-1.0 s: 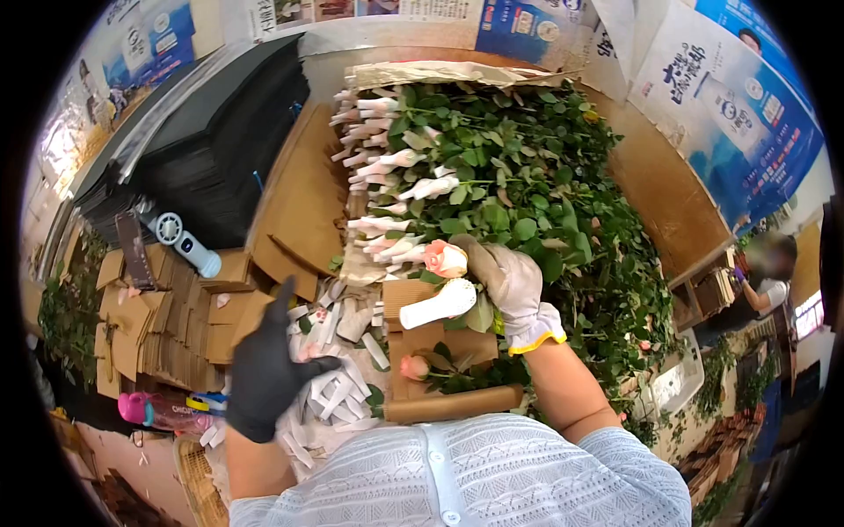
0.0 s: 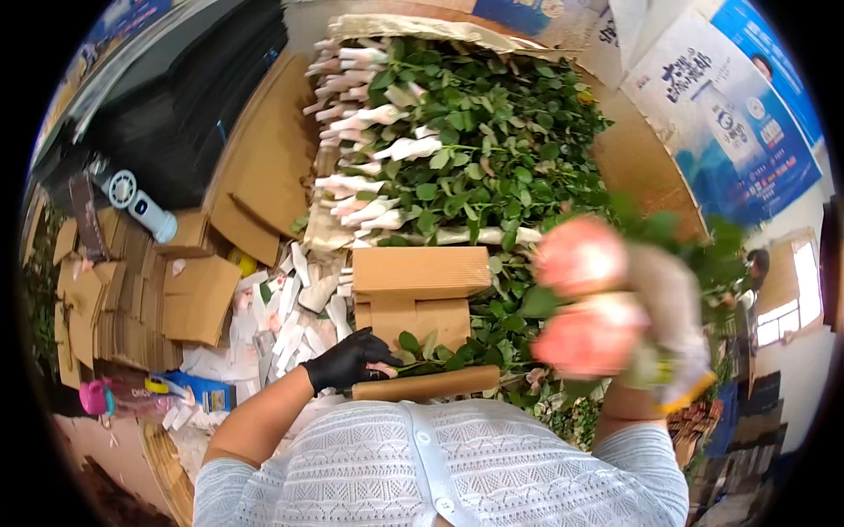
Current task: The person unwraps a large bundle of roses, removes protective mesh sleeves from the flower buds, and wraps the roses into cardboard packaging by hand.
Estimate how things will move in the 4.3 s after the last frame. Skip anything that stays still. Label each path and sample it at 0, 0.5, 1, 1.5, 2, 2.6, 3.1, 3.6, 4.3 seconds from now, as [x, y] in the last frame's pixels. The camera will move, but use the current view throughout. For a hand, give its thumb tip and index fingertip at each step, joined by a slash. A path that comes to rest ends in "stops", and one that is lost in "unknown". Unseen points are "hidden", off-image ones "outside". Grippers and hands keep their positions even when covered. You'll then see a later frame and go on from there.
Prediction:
pair of pink roses with leafy stems: [613, 296] [767, 254] [410, 345] [411, 341] [432, 347] [412, 354] [428, 342] [424, 336] [435, 338]
rose with white mesh sleeve: [462, 148] [462, 148] [462, 148] [462, 148] [462, 148] [462, 148] [462, 148] [458, 156] [648, 168]
left hand: [384, 378]/[400, 366] [378, 376]/[395, 365] [383, 375]/[393, 347] [388, 378]/[395, 356] [387, 365]/[390, 341] [376, 348]/[382, 326] [384, 361]/[391, 330] [378, 353]/[384, 332] [379, 345]/[389, 312]
right hand: [612, 267]/[601, 231] [789, 228]/[775, 203] [412, 361]/[388, 327] [430, 332]/[406, 314] [430, 328]/[411, 306] [466, 324]/[454, 291] [498, 328]/[510, 332] [455, 166]/[452, 141] [657, 158]/[657, 147]

